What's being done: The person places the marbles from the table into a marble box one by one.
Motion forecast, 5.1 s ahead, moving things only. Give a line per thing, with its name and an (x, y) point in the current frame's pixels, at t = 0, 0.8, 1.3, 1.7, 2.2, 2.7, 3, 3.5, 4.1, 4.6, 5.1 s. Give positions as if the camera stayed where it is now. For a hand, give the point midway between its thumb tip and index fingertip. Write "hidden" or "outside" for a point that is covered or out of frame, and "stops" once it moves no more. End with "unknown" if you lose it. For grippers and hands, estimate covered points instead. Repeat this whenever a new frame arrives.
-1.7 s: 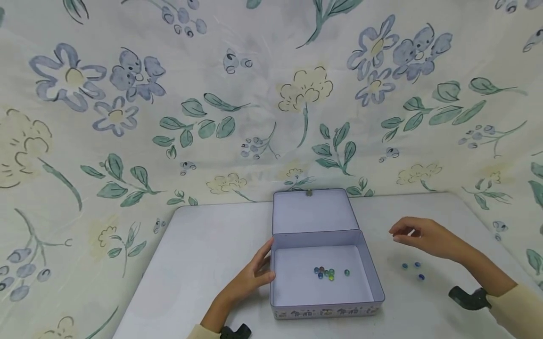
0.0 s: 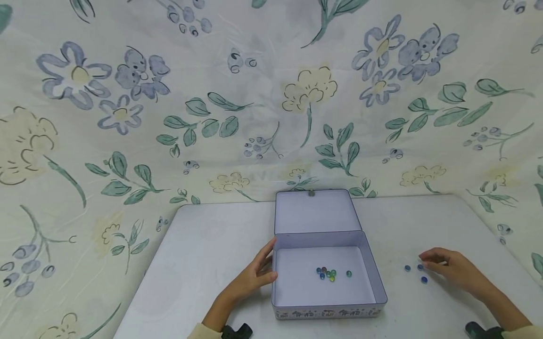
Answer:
blue glass marble: (420, 267) (420, 266) (419, 267) (422, 264) (421, 259) (414, 246) (392, 238) (365, 231) (331, 232) (312, 235) (305, 245)
right hand: (403, 260) (402, 263) (402, 264) (403, 260) (403, 258) (394, 244) (376, 236) (349, 230) (317, 231) (298, 235) (289, 243)

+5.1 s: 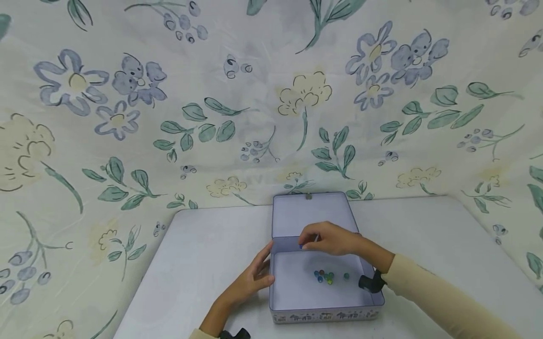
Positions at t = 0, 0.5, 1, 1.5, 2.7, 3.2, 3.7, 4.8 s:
blue glass marble: (302, 248) (297, 257) (295, 265) (294, 264) (297, 271) (299, 272) (299, 272) (311, 274)
right hand: (287, 246) (283, 256) (281, 263) (279, 263) (282, 269) (284, 270) (283, 271) (286, 261)

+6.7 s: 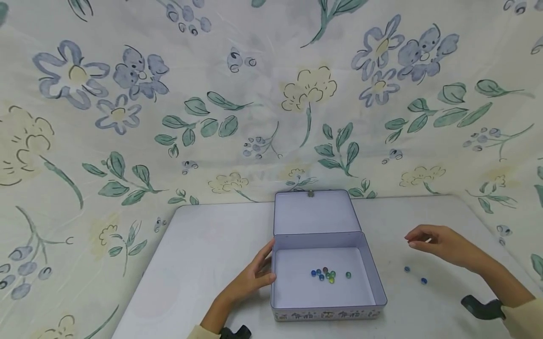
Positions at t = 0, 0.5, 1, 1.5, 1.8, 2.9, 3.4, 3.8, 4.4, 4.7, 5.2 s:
teal-blue glass marble: (407, 269) (407, 269) (407, 269) (407, 269) (406, 267) (406, 270) (408, 260) (400, 251) (363, 239) (343, 236) (313, 242)
right hand: (391, 241) (393, 249) (391, 258) (388, 261) (387, 262) (388, 267) (389, 257) (381, 247) (347, 237) (327, 235) (300, 240)

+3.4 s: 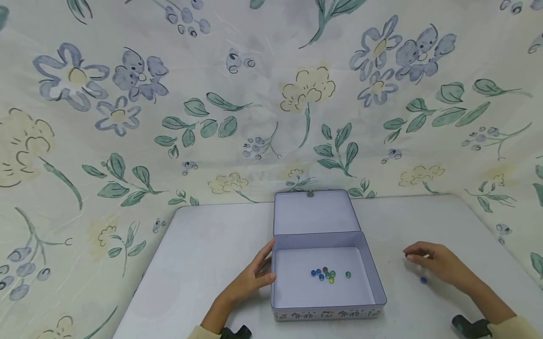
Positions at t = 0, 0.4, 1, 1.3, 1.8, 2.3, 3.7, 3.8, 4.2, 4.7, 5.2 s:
teal-blue glass marble: (406, 255) (399, 246) (363, 235) (343, 232) (314, 239) (296, 252) (298, 270) (299, 270) (299, 271) (309, 270) (309, 270)
right hand: (388, 253) (381, 244) (347, 234) (328, 232) (300, 238) (282, 253) (284, 271) (284, 271) (285, 271) (283, 262) (314, 242)

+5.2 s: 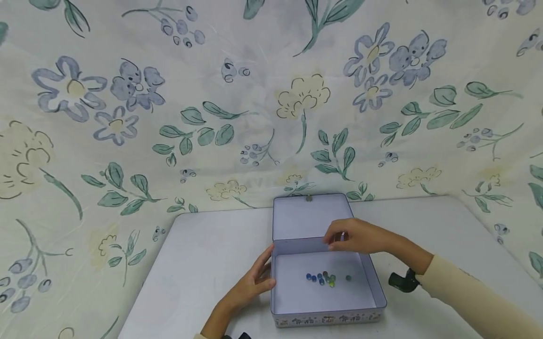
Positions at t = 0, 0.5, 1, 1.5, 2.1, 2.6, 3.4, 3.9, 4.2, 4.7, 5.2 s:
dark blue glass marble: hidden (423, 282) (423, 282) (423, 282) (423, 282) (423, 282) (424, 281) (424, 281) (423, 276) (424, 272) (419, 261)
right hand: (312, 247) (361, 239) (388, 248) (402, 262) (406, 269) (404, 274) (403, 277) (404, 278) (404, 275) (406, 270) (400, 258)

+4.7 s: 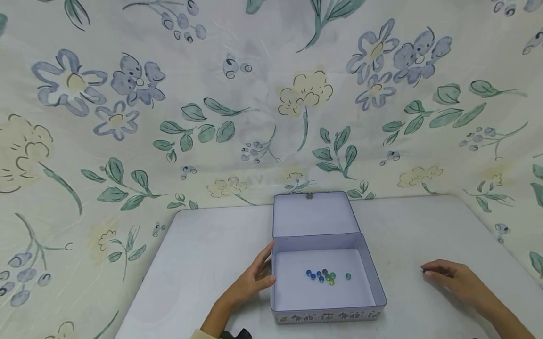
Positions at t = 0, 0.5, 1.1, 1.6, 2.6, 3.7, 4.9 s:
dark blue glass marble: (424, 271) (419, 260) (400, 246) (375, 241) (315, 247) (297, 268) (301, 272)
right hand: (405, 269) (400, 257) (382, 244) (358, 240) (301, 247) (283, 266) (286, 272)

